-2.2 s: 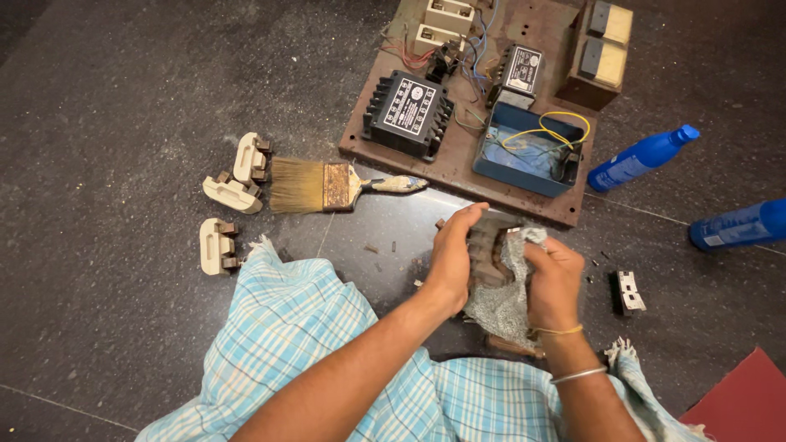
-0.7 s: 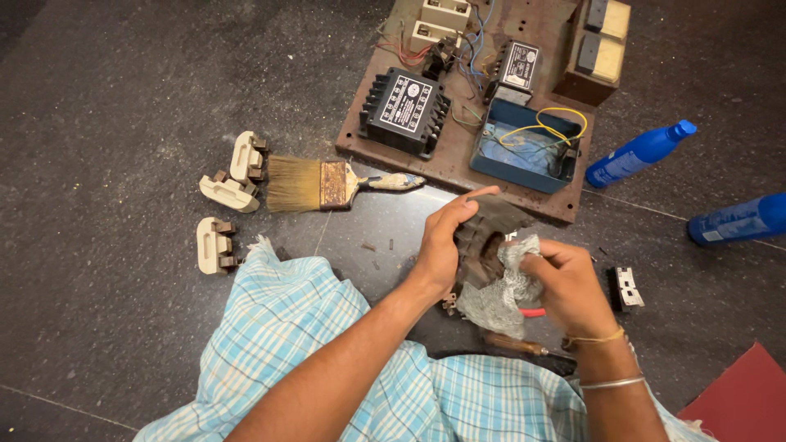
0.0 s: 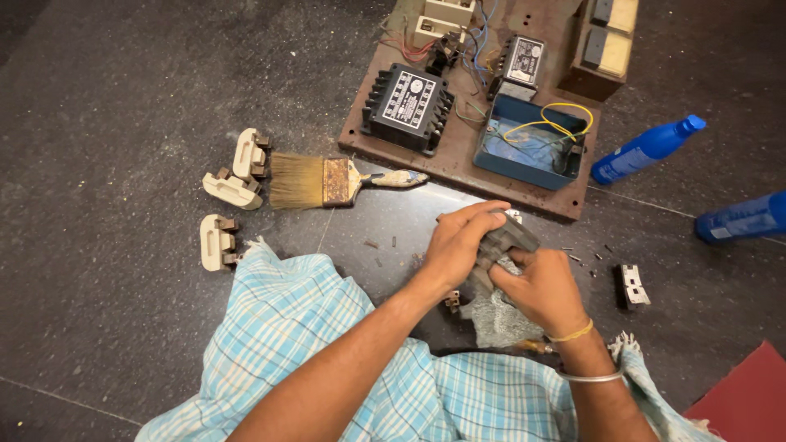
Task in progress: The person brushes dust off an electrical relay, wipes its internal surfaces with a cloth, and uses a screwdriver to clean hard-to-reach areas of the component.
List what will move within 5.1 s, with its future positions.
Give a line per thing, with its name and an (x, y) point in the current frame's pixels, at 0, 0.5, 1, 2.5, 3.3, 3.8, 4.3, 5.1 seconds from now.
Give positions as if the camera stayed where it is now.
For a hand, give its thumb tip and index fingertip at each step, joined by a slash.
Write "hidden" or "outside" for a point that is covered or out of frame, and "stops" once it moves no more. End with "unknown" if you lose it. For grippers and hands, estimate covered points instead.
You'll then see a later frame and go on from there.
black ribbed relay housing: (501, 243) (495, 241) (460, 209) (421, 205) (429, 215) (448, 259) (426, 229) (446, 208)
grey speckled cloth: (499, 314) (498, 318) (564, 249) (496, 186) (504, 204) (496, 248) (628, 264) (651, 247)
wooden-handled screwdriver: (538, 347) (538, 347) (538, 347) (560, 365) (531, 326) (537, 279) (707, 327) (755, 313)
left hand: (495, 220)/(508, 210) (496, 218)/(504, 202) (450, 178)/(480, 165) (394, 162)/(444, 163) (415, 169)/(453, 159) (452, 228)/(477, 201) (432, 203)/(414, 213) (463, 222)/(427, 186)
right hand: (495, 269)/(504, 266) (506, 286)/(495, 269) (605, 247)/(613, 238) (503, 342)/(508, 324) (549, 336)/(530, 304) (519, 249)/(515, 248) (702, 288)/(695, 286) (742, 274)/(732, 274)

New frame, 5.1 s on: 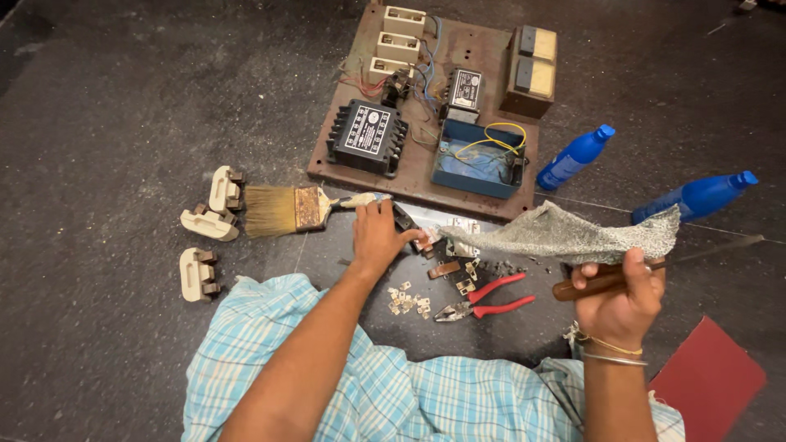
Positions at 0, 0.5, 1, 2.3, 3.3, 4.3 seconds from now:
black ribbed relay housing: (403, 221) (408, 218) (387, 228) stops
grey speckled cloth: (571, 237) (563, 245) (573, 229) (519, 255) (536, 281) (517, 268)
wooden-handled screwdriver: (629, 273) (604, 278) (595, 269) (607, 264) (612, 268) (527, 285)
left hand: (423, 235)/(389, 205) (423, 231)/(393, 195) (455, 248)/(455, 211) (504, 241)/(491, 233) (509, 291)/(504, 253) (498, 243)/(498, 238)
right hand: (640, 251)/(635, 253) (615, 262)/(611, 250) (641, 254)/(624, 216) (579, 251)/(575, 255) (576, 261)/(567, 262) (530, 291)/(543, 224)

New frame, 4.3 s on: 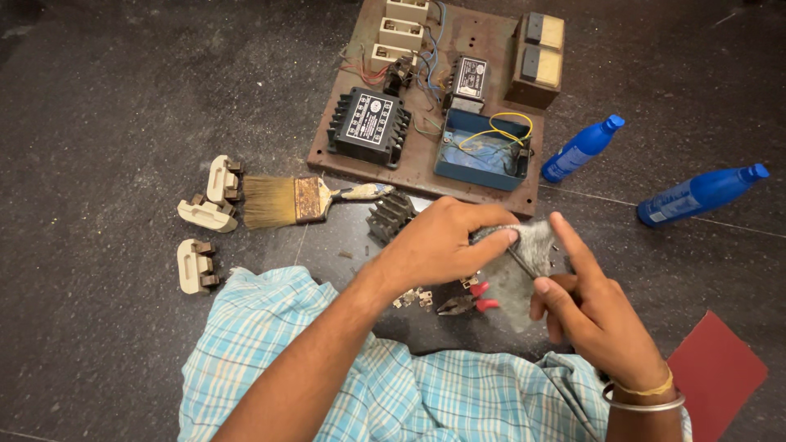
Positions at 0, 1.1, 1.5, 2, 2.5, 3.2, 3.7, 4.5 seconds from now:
black ribbed relay housing: (392, 217) (392, 217) (392, 217) (406, 215) (430, 168) (380, 218) (367, 229) (372, 241)
grey speckled cloth: (528, 260) (528, 254) (577, 245) (574, 275) (567, 277) (456, 294) (454, 211) (449, 218)
wooden-handled screwdriver: (536, 277) hidden hidden hidden hidden hidden (609, 270) (589, 276)
left hand: (510, 234)/(508, 229) (531, 233)/(546, 215) (548, 285)/(559, 221) (392, 256)/(428, 192) (432, 211)/(403, 146) (340, 192)/(390, 186) (364, 200)/(406, 186) (385, 215)/(410, 196)
right hand: (539, 284)/(552, 215) (533, 265)/(530, 232) (566, 258)/(531, 248) (602, 241)/(587, 253) (588, 251)/(585, 243) (478, 277)/(488, 261) (477, 242)/(460, 211) (465, 252)/(450, 218)

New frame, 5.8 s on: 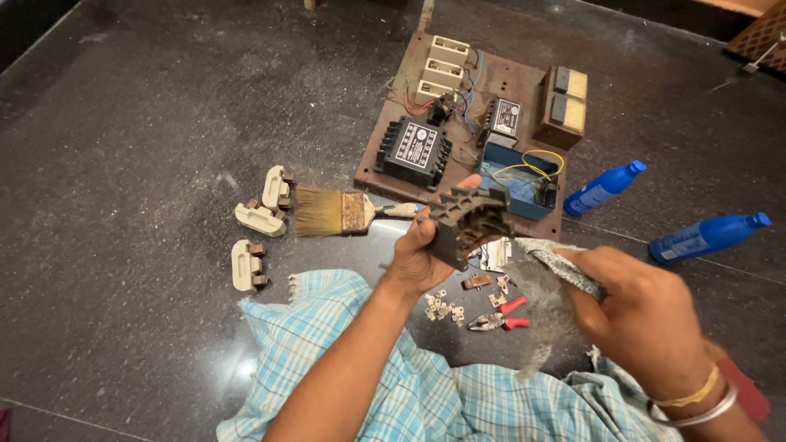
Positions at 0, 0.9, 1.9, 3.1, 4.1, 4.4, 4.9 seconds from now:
black ribbed relay housing: (469, 223) (464, 220) (434, 207) (455, 217) (434, 199) (438, 207) (440, 217)
grey speckled cloth: (549, 295) (474, 302) (499, 332) (440, 310) (460, 219) (442, 282) (465, 305)
wooden-handled screwdriver: hidden hidden hidden hidden (567, 292) (549, 283) (555, 284)
left hand: (425, 226)/(478, 180) (429, 205)/(465, 182) (403, 205)/(432, 172) (434, 214)/(452, 183) (403, 195)/(425, 166) (413, 199)/(430, 172) (420, 207)/(438, 185)
right hand: (565, 285)/(559, 255) (485, 256)/(495, 264) (514, 289)/(521, 285) (467, 255)/(474, 247) (474, 244)/(481, 231) (463, 238)/(471, 229) (466, 243)/(473, 240)

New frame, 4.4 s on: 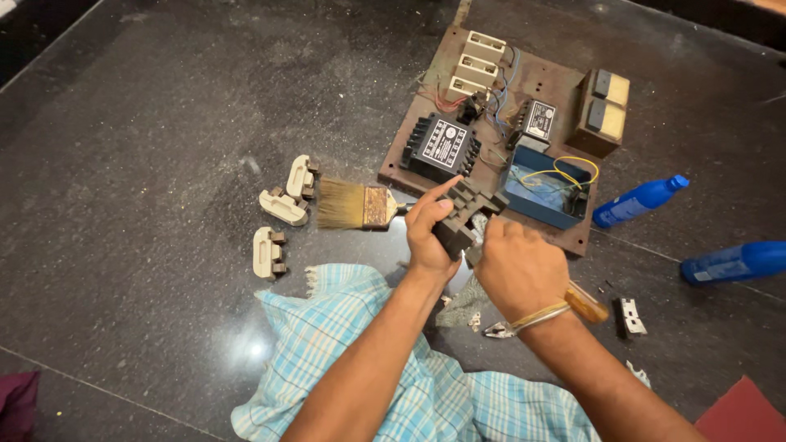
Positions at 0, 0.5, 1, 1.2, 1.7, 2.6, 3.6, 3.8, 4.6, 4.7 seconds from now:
black ribbed relay housing: (468, 215) (469, 224) (464, 225) (456, 219) (459, 215) (478, 220) (476, 222) (489, 225) (451, 188) (452, 189)
grey speckled cloth: (467, 292) (490, 317) (490, 298) (527, 297) (523, 287) (495, 275) (488, 271) (493, 272) (526, 247) (522, 237)
wooden-handled screwdriver: (582, 302) (588, 303) (623, 296) (655, 320) hidden hidden hidden (600, 334) (648, 331) (647, 318)
left hand: (443, 204)/(461, 178) (449, 213)/(469, 192) (438, 212)/(459, 190) (424, 204)/(451, 182) (417, 198)/(453, 176) (447, 217)/(476, 184) (447, 210)/(471, 185) (463, 213)/(483, 190) (399, 167)/(441, 156) (405, 166)/(449, 158)
right hand: (492, 249)/(500, 240) (494, 253)/(502, 250) (516, 260)/(520, 251) (538, 278)/(541, 264) (545, 284)/(552, 262) (525, 265)/(511, 245) (504, 276)/(505, 254) (518, 270)/(513, 246) (543, 260)/(538, 240) (540, 254)/(533, 234)

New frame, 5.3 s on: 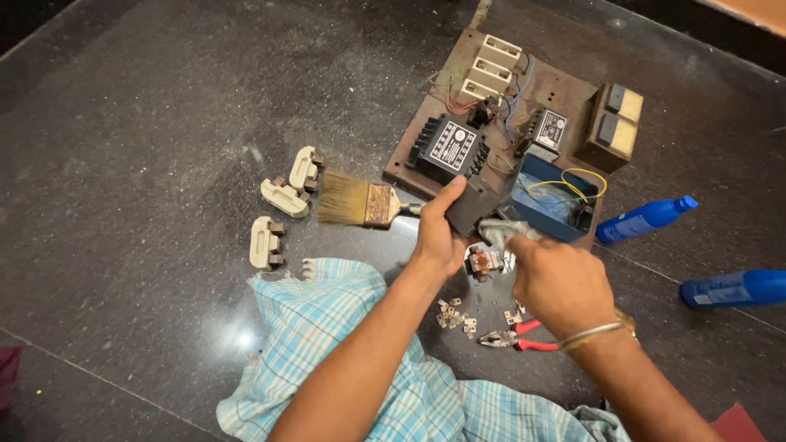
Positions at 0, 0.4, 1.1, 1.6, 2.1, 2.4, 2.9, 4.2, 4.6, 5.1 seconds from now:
black ribbed relay housing: (475, 206) (471, 207) (472, 207) (469, 207) (462, 206) (457, 206) (447, 198) (462, 212) (447, 201) (457, 200)
grey speckled cloth: (504, 236) (510, 301) (474, 236) (468, 266) (466, 229) (454, 294) (476, 302) (467, 312) (480, 314) (452, 291)
wooden-handled screwdriver: (624, 320) hidden hidden hidden (542, 330) hidden hidden hidden hidden hidden
left hand: (458, 181)/(483, 182) (428, 187)/(463, 177) (426, 190)/(483, 183) (423, 186)/(460, 184) (419, 191)/(461, 184) (414, 188)/(454, 181) (394, 176)/(439, 160) (415, 191)/(441, 188) (392, 184)/(444, 166) (397, 183)/(469, 167)
right hand: (524, 265)/(514, 242) (533, 287)/(534, 269) (478, 269)/(475, 250) (492, 262)/(484, 251) (464, 262)/(470, 252) (484, 273)/(481, 260) (499, 290)/(496, 267) (487, 290)/(492, 277) (500, 300)/(503, 285) (469, 277)/(468, 252)

